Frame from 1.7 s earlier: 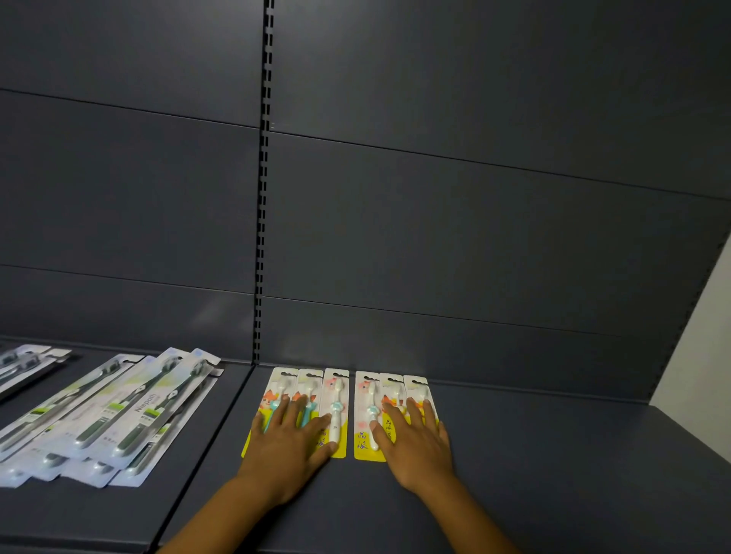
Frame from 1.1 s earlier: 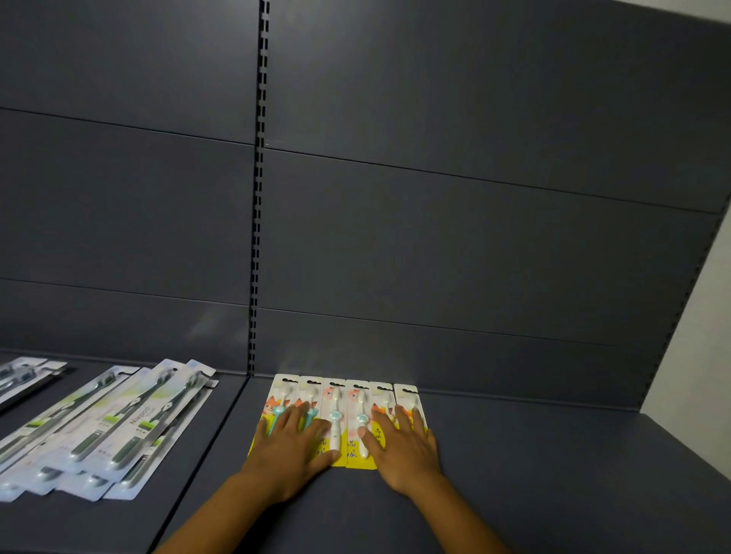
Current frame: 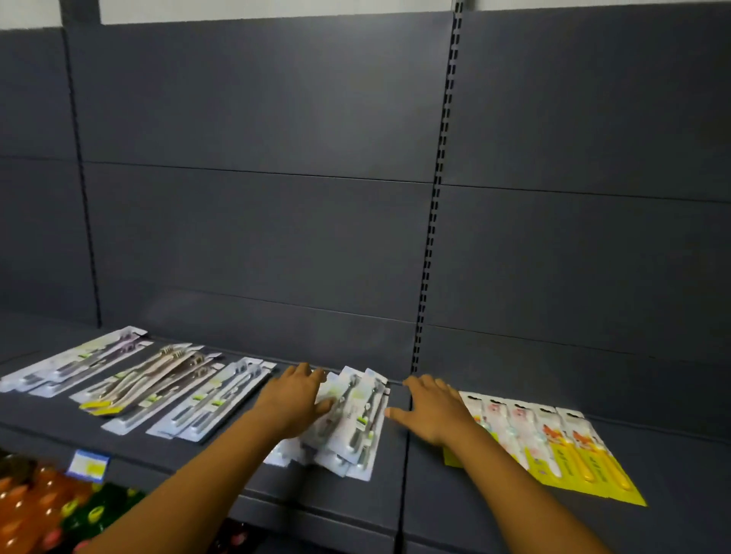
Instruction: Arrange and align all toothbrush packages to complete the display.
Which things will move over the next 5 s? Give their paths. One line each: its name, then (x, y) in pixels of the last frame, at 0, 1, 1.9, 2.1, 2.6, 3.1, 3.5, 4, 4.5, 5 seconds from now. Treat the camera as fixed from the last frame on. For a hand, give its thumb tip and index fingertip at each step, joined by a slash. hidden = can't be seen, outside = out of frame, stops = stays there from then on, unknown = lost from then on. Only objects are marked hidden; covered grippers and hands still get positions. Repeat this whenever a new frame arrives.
bunch of green toothbrush packs: (343, 420) (321, 419) (323, 418) (322, 418) (316, 416) (317, 407) (319, 407) (313, 405) stops
left hand: (334, 397)/(324, 373) (292, 411)/(306, 391) (270, 405)/(284, 383) (269, 405)/(284, 383) (255, 403)/(279, 384) (255, 394)/(275, 377) (260, 393)/(278, 375) (263, 392)/(276, 372) (267, 405)/(285, 385) (264, 402)/(283, 383)
right hand: (386, 406)/(405, 376) (330, 413)/(343, 393) (300, 411)/(328, 392) (298, 410)/(319, 394) (331, 409)/(353, 392) (319, 396)/(342, 382) (340, 404)/(356, 389) (324, 395)/(345, 379) (303, 402)/(320, 388) (299, 399)/(316, 383)

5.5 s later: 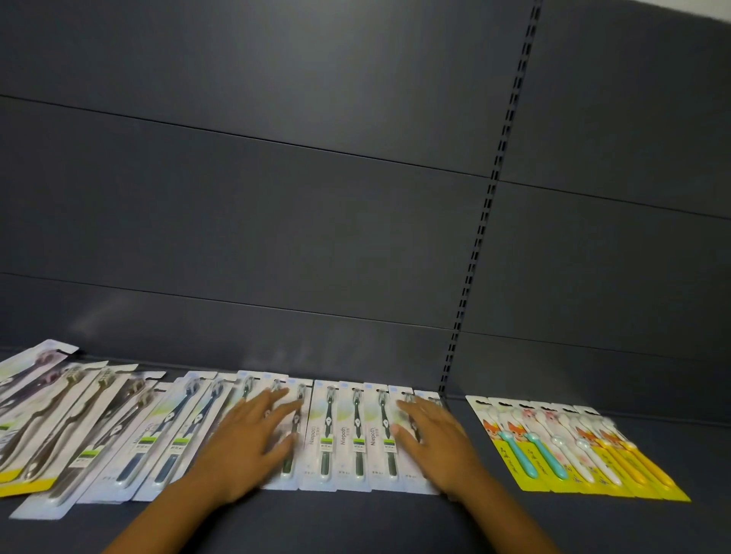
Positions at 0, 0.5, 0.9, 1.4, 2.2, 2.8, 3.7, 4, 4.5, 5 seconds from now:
bunch of blue toothbrush packs: (166, 436) (166, 436) (166, 436) (125, 465) (31, 425) (36, 426) (66, 413) (80, 409) (99, 411) (98, 413)
bunch of white brown-toothbrush packs: (94, 445) (94, 445) (94, 445) (68, 445) outside outside outside stops
left hand: (298, 434)/(304, 396) (292, 440)/(286, 404) (264, 427)/(266, 392) (138, 451)/(141, 419) (5, 429)/(68, 395) (71, 421)/(102, 396) (92, 424)/(122, 390) (104, 420)/(129, 389) (121, 425)/(140, 388) (87, 403)/(109, 371)
right hand: (397, 424)/(398, 396) (392, 433)/(396, 411) (376, 433)/(388, 399) (237, 440)/(266, 394) (61, 420)/(115, 387) (110, 409)/(141, 392) (145, 408)/(180, 388) (145, 398)/(182, 377) (152, 398)/(193, 379) (130, 383)/(170, 363)

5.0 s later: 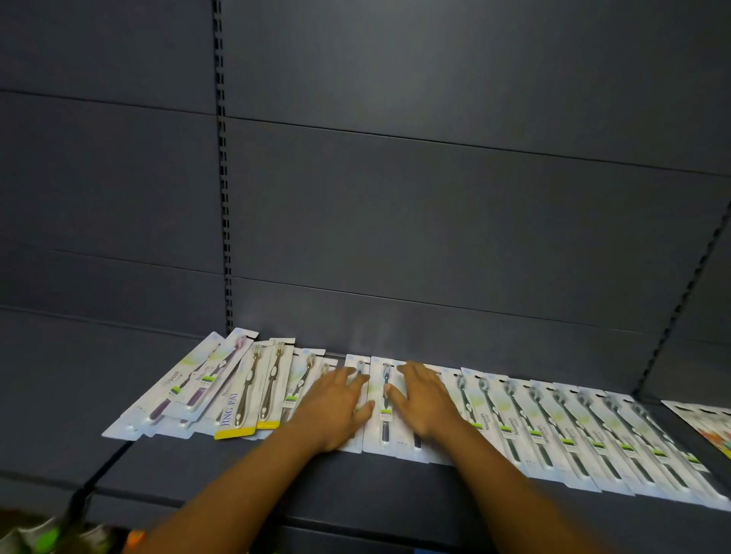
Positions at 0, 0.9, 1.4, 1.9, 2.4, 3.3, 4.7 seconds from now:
yellow-edged brown toothbrush pack: (243, 391) (294, 393) (253, 398) (246, 385) (239, 386) (227, 383) (210, 381)
yellow-edged brown toothbrush pack: (274, 384) (317, 383) (294, 388) (327, 389) (311, 392) (287, 392) (258, 389)
bunch of white brown-toothbrush packs: (306, 388) (273, 391) (267, 400) (298, 403) (298, 402) (287, 398) (302, 396)
bunch of purple toothbrush packs: (186, 386) (196, 385) (131, 380) (102, 382) stops
left hand: (373, 399)/(367, 369) (199, 385)/(212, 357) (149, 379)/(164, 358) (207, 395)/(221, 368) (205, 392)/(221, 367) (216, 398)/(239, 371) (220, 397)/(236, 373)
right hand: (387, 381)/(400, 362) (223, 376)/(241, 355) (176, 382)/(213, 360) (240, 378)/(269, 359) (237, 379)/(259, 361) (273, 373)/(304, 357) (256, 381)/(292, 364)

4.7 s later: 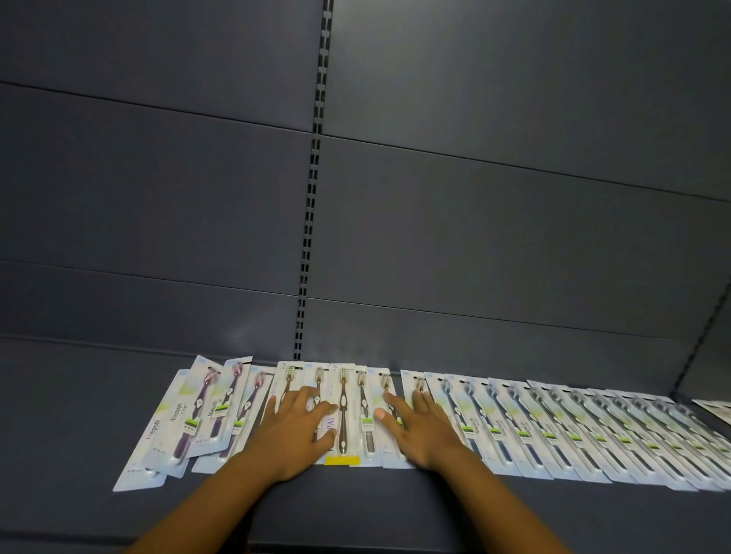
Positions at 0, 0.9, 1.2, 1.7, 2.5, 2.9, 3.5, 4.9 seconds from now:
bunch of purple toothbrush packs: (198, 420) (198, 420) (211, 416) (208, 416) (213, 409) (221, 406) stops
left hand: (333, 428)/(335, 400) (342, 422)/(341, 392) (251, 390)/(255, 365) (191, 415)/(196, 388) (206, 420)/(199, 383) (212, 411)/(211, 375) stops
right hand: (380, 409)/(387, 387) (381, 401)/(386, 386) (301, 391)/(318, 373) (191, 409)/(213, 388) (206, 409)/(227, 389) (215, 401)/(236, 379) (210, 402)/(228, 379) (208, 403)/(238, 377)

